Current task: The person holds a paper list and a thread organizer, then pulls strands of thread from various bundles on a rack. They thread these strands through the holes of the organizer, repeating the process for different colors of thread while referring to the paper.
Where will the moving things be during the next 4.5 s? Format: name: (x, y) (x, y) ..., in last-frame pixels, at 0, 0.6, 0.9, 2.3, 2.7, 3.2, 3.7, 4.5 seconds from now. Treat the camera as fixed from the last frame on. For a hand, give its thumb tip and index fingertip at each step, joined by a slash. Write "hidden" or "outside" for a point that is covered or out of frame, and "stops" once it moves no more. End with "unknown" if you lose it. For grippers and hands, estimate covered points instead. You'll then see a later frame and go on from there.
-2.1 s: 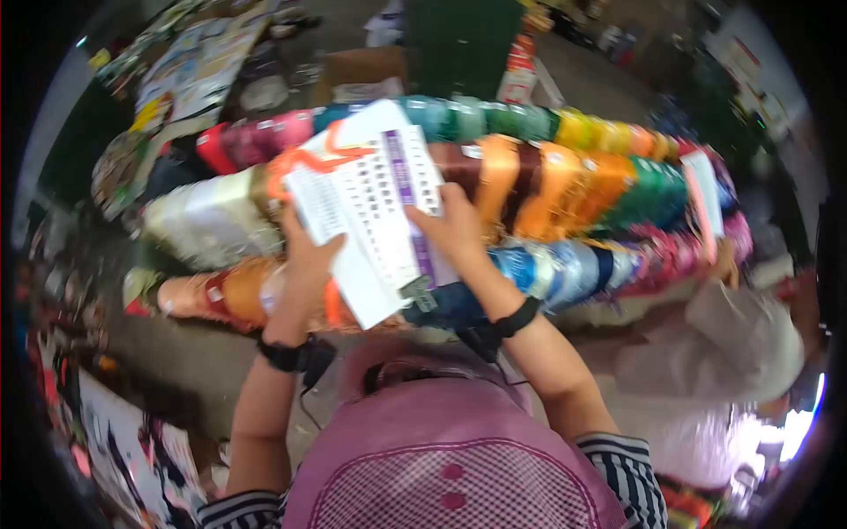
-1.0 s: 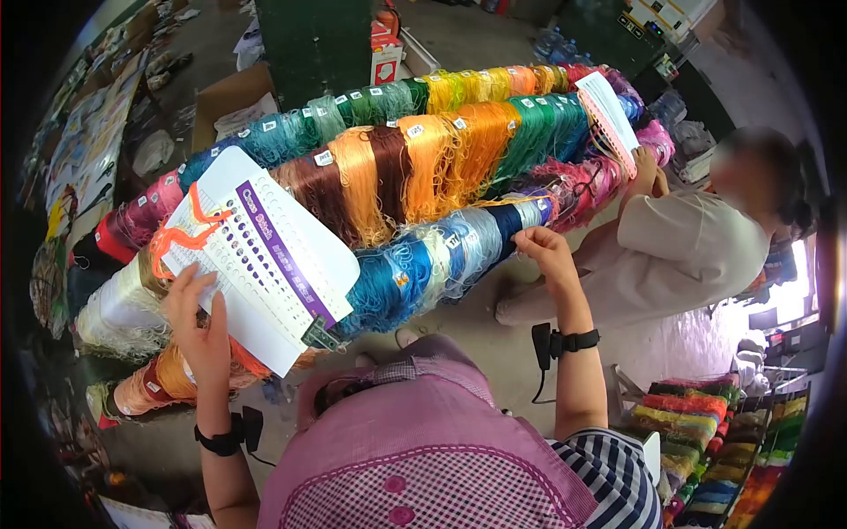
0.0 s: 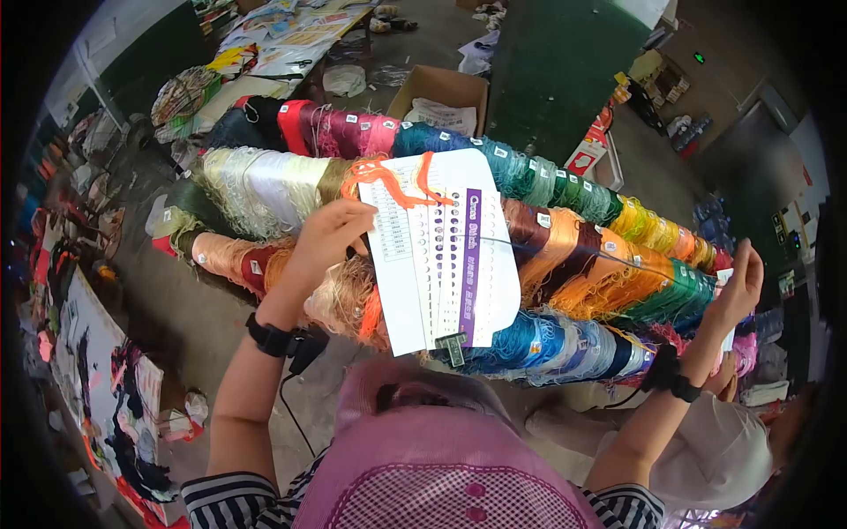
white and purple thread organizer cards: (461, 268) (453, 282) (452, 286) (470, 262) stops
navy thread strand: (492, 239) (445, 241) (443, 235) (383, 211) stops
navy thread strand: hidden hidden hidden hidden hidden (623, 376) (556, 358) (483, 233)
left hand: (377, 213)/(385, 223) (420, 229)/(423, 224) (417, 228)/(421, 228) (402, 235)/(411, 240) (437, 261)/(443, 267) (435, 283)/(444, 287) (550, 385)/(583, 341) (433, 227)/(438, 219)
right hand: (735, 238)/(728, 237) (433, 234)/(438, 227) (424, 243)/(439, 225) (625, 359)/(627, 365) (631, 368)/(628, 370) (629, 371)/(627, 374) (573, 387)/(574, 380) (593, 215)/(592, 213)

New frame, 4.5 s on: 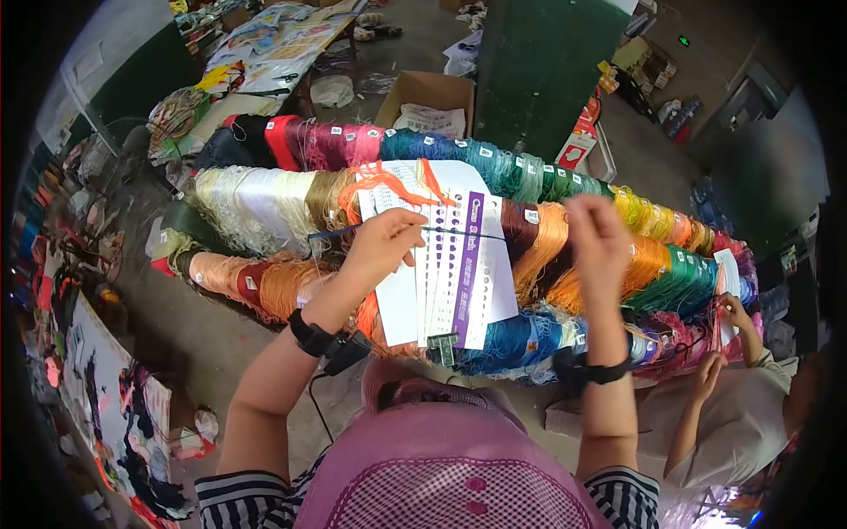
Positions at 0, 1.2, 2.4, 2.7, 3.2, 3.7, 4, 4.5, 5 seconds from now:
navy thread strand: (466, 234) (424, 219) (341, 194) (341, 194) (350, 195) stops
navy thread strand: hidden hidden hidden hidden hidden hidden (622, 366) (632, 370) (605, 304)
left hand: (418, 232)/(424, 223) (397, 190)/(413, 190) (251, 183)/(243, 201) (300, 195)/(302, 209) (401, 220)/(401, 239) (409, 235)/(408, 253) (406, 238)/(407, 256) (428, 265)/(433, 269) (497, 286)/(487, 296)
right hand: (577, 207)/(575, 205) (440, 242)/(461, 209) (477, 272)/(487, 238) (624, 355)/(627, 355) (628, 371)/(626, 370) (626, 366)/(624, 366) (627, 367)/(626, 366) (636, 368)/(634, 373) (769, 318)/(766, 314)

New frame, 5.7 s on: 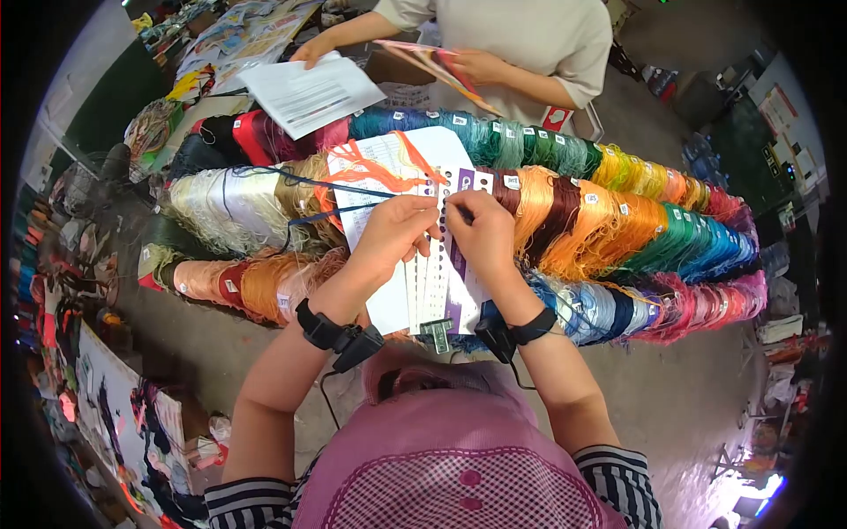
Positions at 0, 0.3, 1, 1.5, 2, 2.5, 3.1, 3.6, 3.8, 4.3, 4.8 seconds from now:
white paper list: (393, 258) (393, 258) (393, 258) (393, 258) (393, 258) (393, 258) (393, 258) (377, 245) (387, 241) (562, 286) (710, 267)
white and purple thread organizer cards: (443, 258) (454, 266) (450, 264) (445, 263) (434, 264) (410, 260) (413, 252) (482, 243) (507, 251) (726, 357) (778, 401)
navy thread strand: (443, 212) (465, 214) (431, 208) (429, 209) (377, 211) (386, 233) (327, 221) (350, 207) (375, 208) (615, 277) (756, 308)
left hand: (434, 213)/(438, 204) (456, 212)/(458, 203) (412, 199)/(411, 202) (398, 182)/(413, 180) (319, 195)/(320, 203) (336, 234)/(351, 201) (251, 234)/(247, 192) (221, 211)/(252, 226) (336, 222)/(337, 226) (538, 222)/(556, 191) (744, 229)/(747, 222)
right hand: (454, 207)/(458, 201) (454, 226)/(469, 212) (446, 230)/(459, 213) (442, 232)/(454, 212) (422, 241)/(449, 200) (436, 260)/(475, 229) (430, 270)/(437, 252) (502, 281)/(522, 272) (526, 289)/(542, 272) (729, 392)/(735, 380) (773, 410)/(778, 408)

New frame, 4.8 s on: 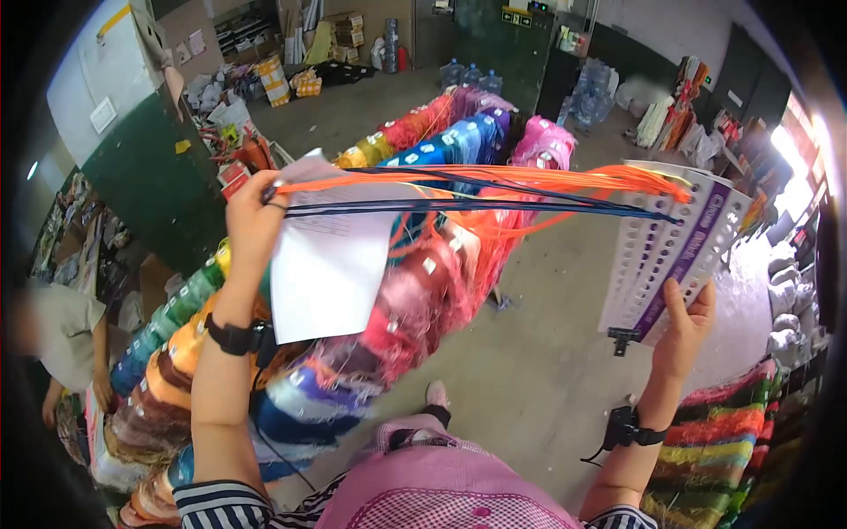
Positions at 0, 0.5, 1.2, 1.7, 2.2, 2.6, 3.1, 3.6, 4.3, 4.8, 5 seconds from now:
white paper list: (333, 258) (421, 203) (446, 197) (453, 184) stops
white and purple thread organizer cards: (672, 251) (682, 152) (501, 141) (494, 146) (493, 148) stops
navy thread strand: (463, 205) (516, 145) hidden hidden hidden hidden hidden hidden hidden hidden hidden
dusty rose thread strand: hidden hidden hidden hidden hidden hidden (444, 262) (461, 207) (474, 121) (460, 131) (461, 130)
left hand: (284, 192)/(285, 178) (389, 139)/(390, 142) (404, 174)/(405, 176) (408, 175)/(395, 169) (385, 241)/(381, 238) (421, 265)/(420, 258) (408, 266)/(408, 265) (467, 226)/(468, 212) (456, 133)/(458, 139) (457, 129)/(460, 133) (457, 126)/(459, 129)
right hand: (671, 282)/(683, 264) (696, 166)/(700, 160) (509, 143)/(508, 138) (500, 146)/(501, 144) (488, 167)/(486, 166) (440, 251)/(445, 252) (445, 250)/(449, 257) (478, 181)/(476, 182) (500, 110)/(497, 106) (466, 128)/(466, 129) (466, 135)/(466, 129)

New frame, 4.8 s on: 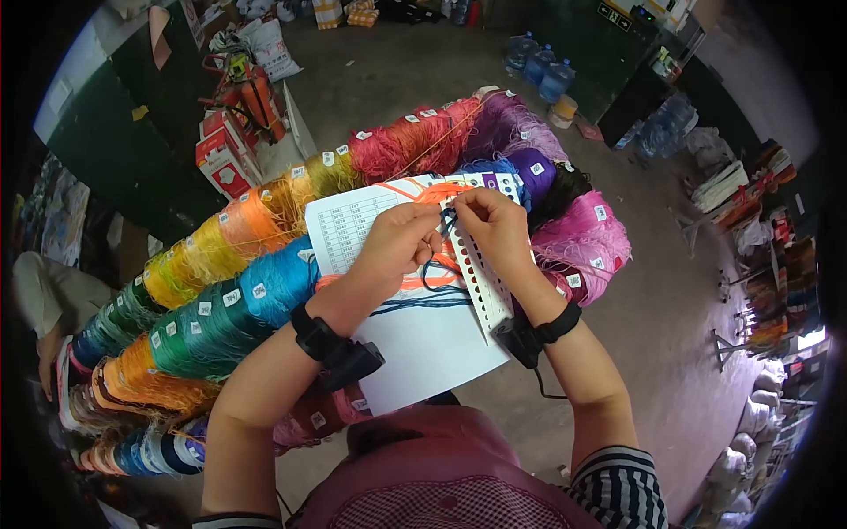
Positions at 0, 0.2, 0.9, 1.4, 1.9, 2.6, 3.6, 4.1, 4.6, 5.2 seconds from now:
dusty rose thread strand: (445, 212) (448, 213) (423, 215) (424, 218) (419, 211) (423, 217) (433, 218) (422, 223) (436, 222) (409, 213)
left hand: (437, 215)/(444, 217) (438, 210)/(445, 209) (409, 217)/(410, 217) (400, 205)/(409, 208) (393, 185)/(399, 198) (402, 209)/(403, 221) (422, 214)/(413, 214) (399, 219)/(405, 216) (428, 216)/(428, 208) (390, 196)/(394, 207)
right hand: (459, 207)/(460, 205) (451, 227)/(460, 208) (446, 233)/(454, 214) (446, 237)/(443, 217) (446, 237)/(440, 235) (448, 237)/(447, 231) (447, 238)/(446, 232) (449, 238)/(446, 233) (449, 236)/(448, 231) (433, 246)/(432, 229)

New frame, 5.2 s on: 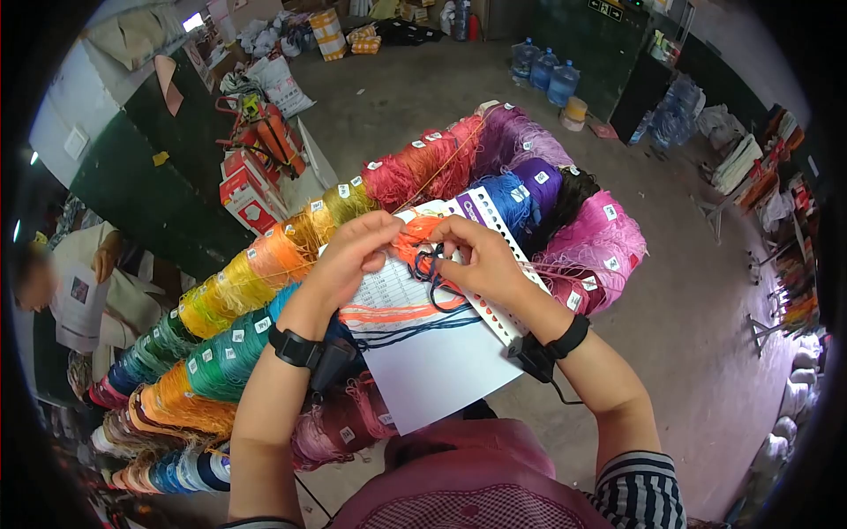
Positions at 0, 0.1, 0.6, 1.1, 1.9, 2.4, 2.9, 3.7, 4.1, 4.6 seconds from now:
dusty rose thread strand: (417, 235) (423, 236) (404, 223) (424, 231) (300, 282) (282, 313) stops
dusty rose thread strand: hidden hidden hidden hidden hidden hidden hidden (362, 428) (402, 407) (543, 219)
left hand: (395, 222)/(400, 232) (413, 230)/(415, 239) (374, 232)/(365, 225) (396, 220)/(409, 215) (158, 302)/(170, 304) (312, 429)/(306, 423) (325, 441)/(316, 430) (348, 420)/(344, 417) (345, 397)/(347, 388) (403, 275)/(413, 253)
right hand: (443, 264)/(440, 248) (435, 258)/(433, 241) (451, 229)/(451, 228) (440, 238)/(446, 232) (434, 261)/(443, 243) (343, 426)/(340, 421) (361, 437)/(369, 436) (368, 431)/(374, 434) (463, 402)/(471, 403) (697, 188)/(695, 189)

